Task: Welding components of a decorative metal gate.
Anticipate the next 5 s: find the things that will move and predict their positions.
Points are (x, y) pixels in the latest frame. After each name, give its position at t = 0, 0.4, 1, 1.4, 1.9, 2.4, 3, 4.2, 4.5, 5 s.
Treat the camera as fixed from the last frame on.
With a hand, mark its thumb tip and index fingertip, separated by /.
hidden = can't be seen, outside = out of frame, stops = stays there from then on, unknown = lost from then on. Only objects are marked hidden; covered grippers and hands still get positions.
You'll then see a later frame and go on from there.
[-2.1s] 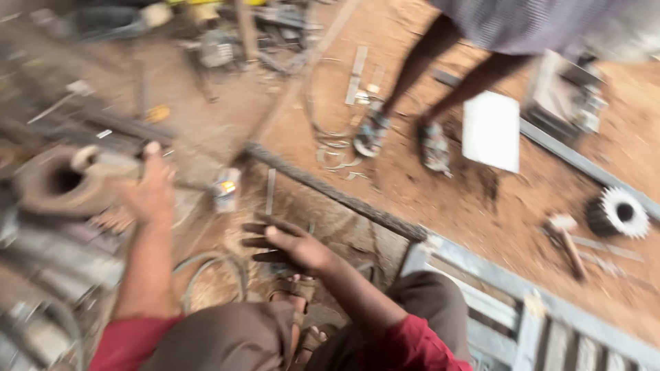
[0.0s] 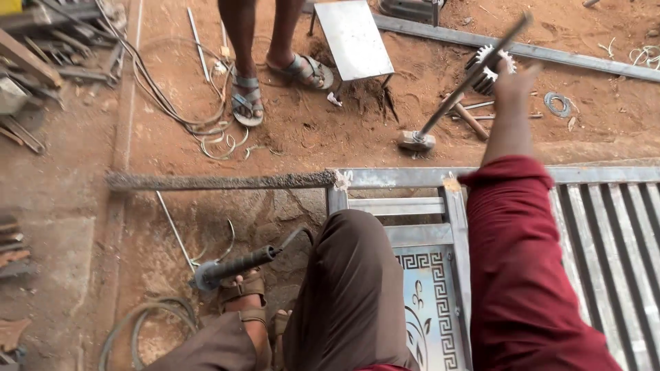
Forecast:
long-handled sledgehammer: (461, 91) (399, 92) stops
black welding electrode holder with rod: (232, 267) (232, 267) (232, 267) (232, 267) (235, 262) (251, 314) (445, 370) outside outside outside
right hand: (501, 59)/(523, 59) (400, 149)/(392, 142) (290, 281)/(282, 259) (286, 298)/(272, 278) (268, 293)/(268, 265) (289, 321)/(279, 306) outside/(440, 361) outside outside outside

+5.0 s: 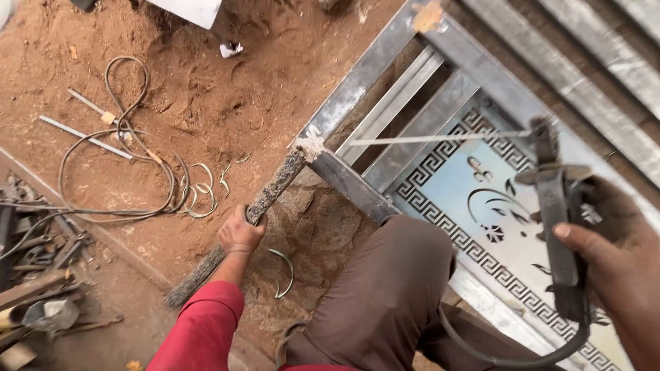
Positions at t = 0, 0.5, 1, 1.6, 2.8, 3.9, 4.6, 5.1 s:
black welding electrode holder with rod: (559, 216) (529, 185) (526, 188) (518, 189) (491, 204) (501, 200) (499, 204) (510, 199)
left hand: (266, 215)/(247, 211) (259, 217)/(241, 212) (255, 216)/(237, 212) (255, 217)/(238, 213) (240, 217)/(221, 211) stops
right hand: (555, 227)/(584, 180) (521, 201)/(538, 144) (516, 207)/(531, 153) (514, 205)/(529, 154) (492, 241)/(519, 178) (494, 237)/(518, 169) (494, 240)/(514, 173) (500, 232)/(521, 167)

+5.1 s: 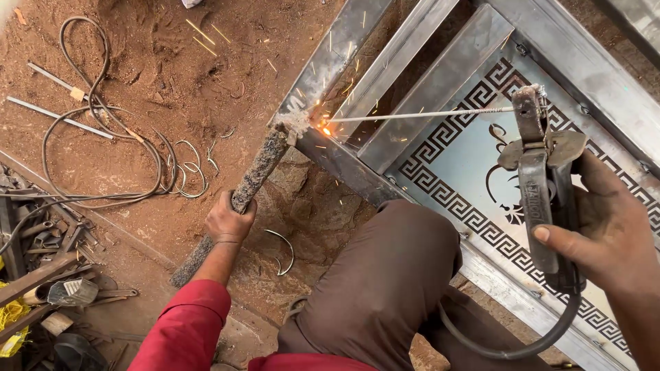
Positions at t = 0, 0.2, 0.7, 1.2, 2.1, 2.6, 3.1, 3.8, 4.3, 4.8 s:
black welding electrode holder with rod: (547, 188) (540, 190) (537, 193) (536, 193) (532, 195) (533, 198) (527, 193) (527, 196) (527, 200) (531, 198)
right hand: (530, 228)/(565, 144) (530, 229)/(565, 151) (525, 233)/(560, 156) (526, 230)/(560, 155) (525, 231)/(558, 158) (522, 236)/(555, 160) (517, 232)/(551, 156) (517, 235)/(549, 160) (511, 243)/(546, 166) (517, 242)/(551, 159)

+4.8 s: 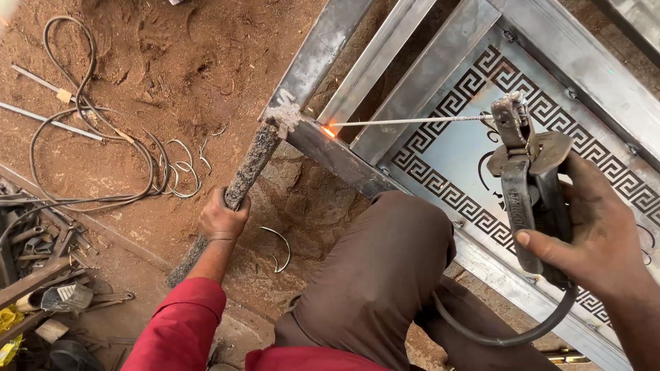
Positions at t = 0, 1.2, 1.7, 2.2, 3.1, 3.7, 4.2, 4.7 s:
black welding electrode holder with rod: (531, 190) (524, 190) (520, 194) (528, 188) (563, 135) (556, 115) (554, 105) (547, 97)
left hand: (246, 196)/(228, 193) (251, 191)/(232, 189) (254, 190)/(234, 191) (256, 186)/(237, 185) (287, 185)/(269, 183) (294, 181)/(276, 182) (296, 180)/(278, 179) (297, 176)/(279, 174)
right hand: (517, 236)/(551, 149) (512, 232)/(546, 149) (505, 232)/(541, 148) (508, 230)/(556, 143) (537, 167)/(543, 116) (526, 134)/(529, 83) (526, 131)/(525, 78) (533, 126)/(517, 77)

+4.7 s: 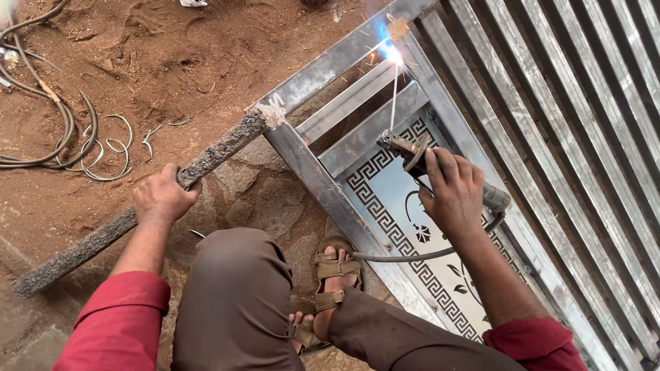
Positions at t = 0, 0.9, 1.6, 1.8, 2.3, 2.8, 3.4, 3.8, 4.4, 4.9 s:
left hand: (202, 186)/(177, 179) (202, 184)/(178, 178) (199, 185)/(176, 179) (198, 184)/(175, 179) (196, 180)/(170, 175) (201, 182)/(174, 174) (198, 183)/(174, 172) (193, 184)/(170, 174) (179, 182)/(154, 167) (176, 179)/(149, 166)
right hand: (424, 188)/(429, 152) (426, 191)/(425, 154) (427, 193)/(424, 157) (428, 193)/(423, 156) (426, 194)/(423, 157) (427, 192)/(424, 157) (429, 190)/(426, 155) (427, 192)/(428, 159) (418, 190)/(430, 154) (420, 192)/(450, 154)

